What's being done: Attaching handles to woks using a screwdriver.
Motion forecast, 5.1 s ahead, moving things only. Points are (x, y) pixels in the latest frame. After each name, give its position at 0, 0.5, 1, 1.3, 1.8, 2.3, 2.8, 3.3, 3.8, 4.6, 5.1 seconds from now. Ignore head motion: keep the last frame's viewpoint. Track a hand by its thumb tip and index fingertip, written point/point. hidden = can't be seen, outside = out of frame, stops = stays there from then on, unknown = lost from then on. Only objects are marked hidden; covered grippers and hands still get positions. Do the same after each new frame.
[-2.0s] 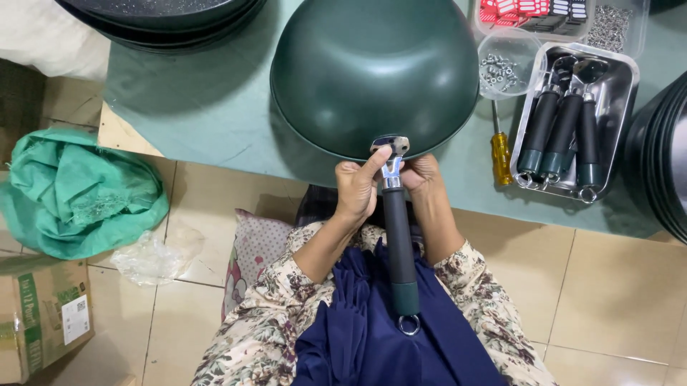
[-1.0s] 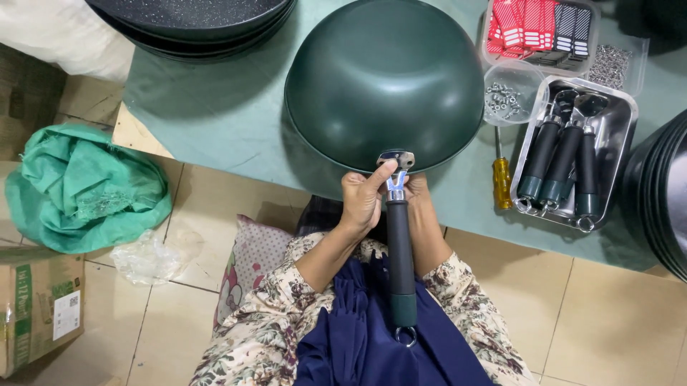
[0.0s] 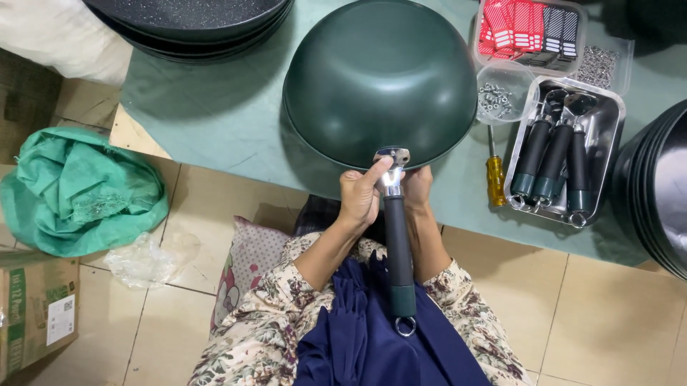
dark green wok: (380, 84) (379, 85) (378, 82) (374, 77) (371, 75) stops
black and green wok handle with metal ring: (397, 242) (398, 241) (395, 237) (395, 232) (396, 230) (401, 225) stops
left hand: (396, 162)/(391, 158) (393, 165)/(389, 159) (391, 158)/(387, 153) (389, 146)/(385, 143) (390, 142)/(388, 142) (392, 138)/(390, 139) (389, 139)/(391, 136) (387, 139)/(391, 137) (394, 137)/(396, 138) stops
right hand: (418, 147)/(402, 145) (448, 179)/(441, 171) (442, 168)/(437, 153) (394, 146)/(391, 131) (394, 137)/(381, 135) (395, 127)/(385, 130) (392, 130)/(387, 134) (392, 129)/(386, 129) (390, 133)/(393, 131) (393, 133)/(402, 130) (390, 138)/(397, 132)

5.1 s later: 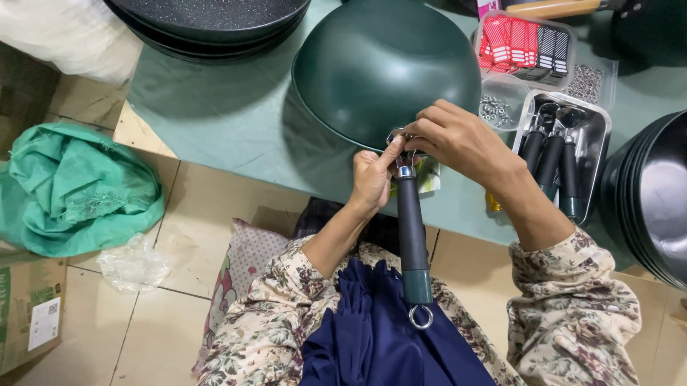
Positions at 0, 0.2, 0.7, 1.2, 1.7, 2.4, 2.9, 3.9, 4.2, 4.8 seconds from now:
right hand: (406, 138)/(413, 133) (415, 131)/(410, 135) (407, 129)/(417, 128) (405, 130)/(410, 130) (410, 129)/(405, 129) (445, 131)/(421, 140) (449, 137)/(408, 130) (407, 130)/(401, 130) (404, 125)/(405, 132) (406, 130)/(413, 131)

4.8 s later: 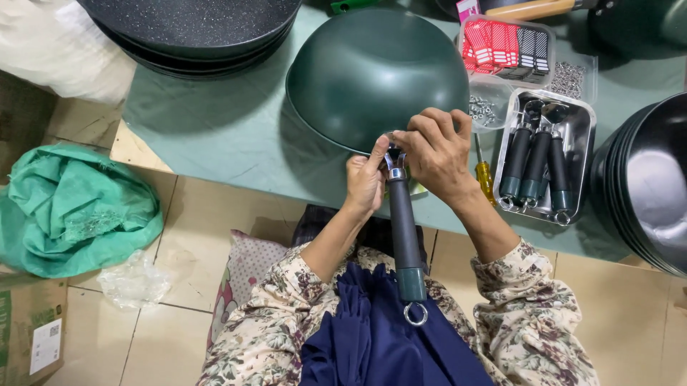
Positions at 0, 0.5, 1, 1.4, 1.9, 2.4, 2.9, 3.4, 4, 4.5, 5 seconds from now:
black and green wok handle with metal ring: (404, 227) (399, 226) (397, 226) (394, 225) (381, 223) (371, 219) (370, 217) (372, 223) stops
left hand: (386, 142)/(393, 145) (384, 139)/(391, 151) (383, 141)/(388, 157) (381, 143)/(383, 162) (373, 145)/(375, 161) (364, 159)/(362, 167) (362, 167)/(328, 156) (440, 130)/(453, 121) (473, 96)/(470, 94) (471, 89)/(466, 84) (469, 88)/(469, 81)
right hand: (392, 134)/(399, 135) (395, 133)/(403, 136) (389, 135)/(399, 138) (389, 135)/(399, 142) (378, 148)/(382, 149) (374, 159)/(377, 157) (380, 160)/(380, 157) (503, 111)/(499, 112) (486, 109)/(485, 111) (478, 102)/(477, 106) (494, 93)/(494, 94)

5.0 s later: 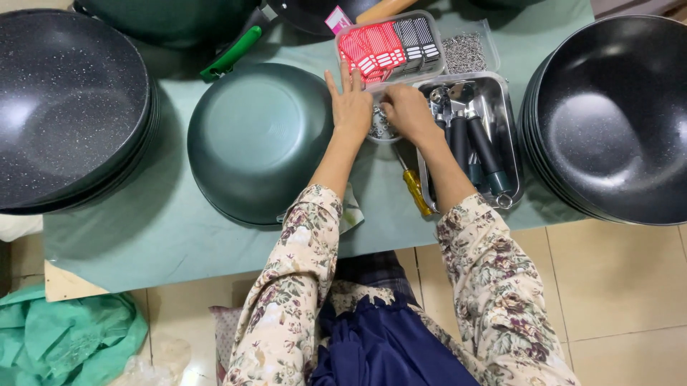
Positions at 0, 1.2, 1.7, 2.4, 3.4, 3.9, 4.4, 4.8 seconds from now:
small silver screw: hidden hidden hidden hidden (364, 140) (334, 225) (314, 235) (316, 240)
left hand: (364, 106)/(364, 98) (367, 89)/(365, 86) (327, 189)/(324, 179) (276, 252)/(273, 241) (293, 252)/(291, 241) (304, 241)/(304, 227) (289, 246)/(290, 233) (315, 258)/(303, 247)
right hand: (387, 104)/(388, 105) (388, 109)/(387, 111) (376, 105)/(377, 108) (390, 102)/(391, 99) (361, 136)/(367, 117) (339, 219)/(340, 210) (318, 236)/(317, 222) (319, 238)/(315, 227)

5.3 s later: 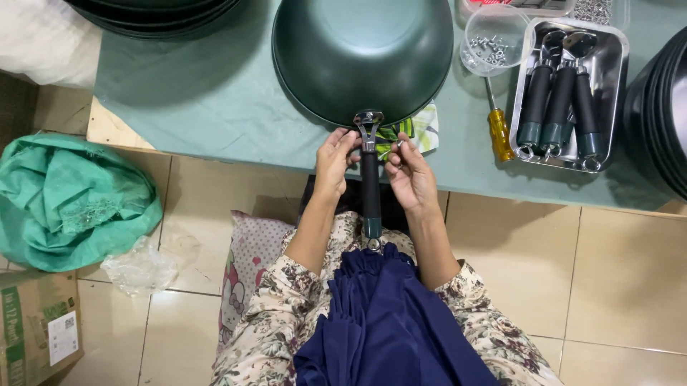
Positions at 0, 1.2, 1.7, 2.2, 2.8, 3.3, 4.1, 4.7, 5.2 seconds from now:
dark green wok: (362, 51) (368, 61) (366, 62) (370, 65) (370, 61) (370, 53) (371, 41) stops
black and green wok handle with metal ring: (370, 184) (380, 225) (376, 225) (382, 225) (375, 218) (365, 209) (370, 196) stops
left hand: (352, 134)/(348, 128) (381, 132)/(353, 108) (381, 131)/(354, 107) (380, 136)/(361, 121) (377, 134)/(360, 119) (372, 129)/(357, 113) (370, 118)/(357, 107) stops
right hand: (405, 145)/(400, 134) (387, 138)/(398, 123) (384, 139)/(396, 121) (403, 156)/(415, 117) (407, 156)/(415, 121) (454, 153)/(445, 135) (428, 131)/(423, 117) (384, 118)/(383, 107) (380, 114)/(386, 101)

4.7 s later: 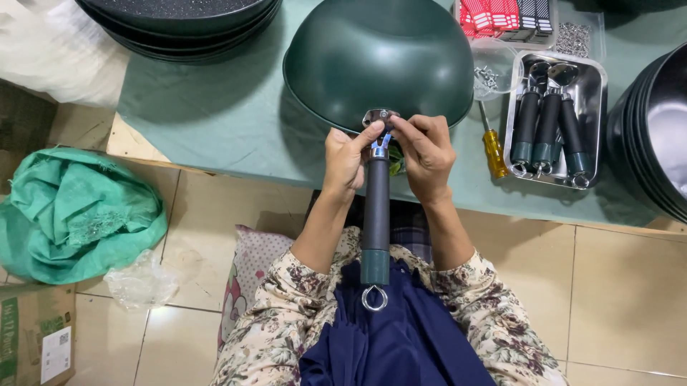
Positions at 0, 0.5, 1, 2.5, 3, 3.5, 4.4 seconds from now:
right hand: (395, 126)/(395, 116) (392, 123)/(397, 111) (387, 127)/(396, 115) (393, 123)/(392, 117) (388, 124)/(398, 120) (430, 137)/(408, 142) (387, 127)/(405, 124)

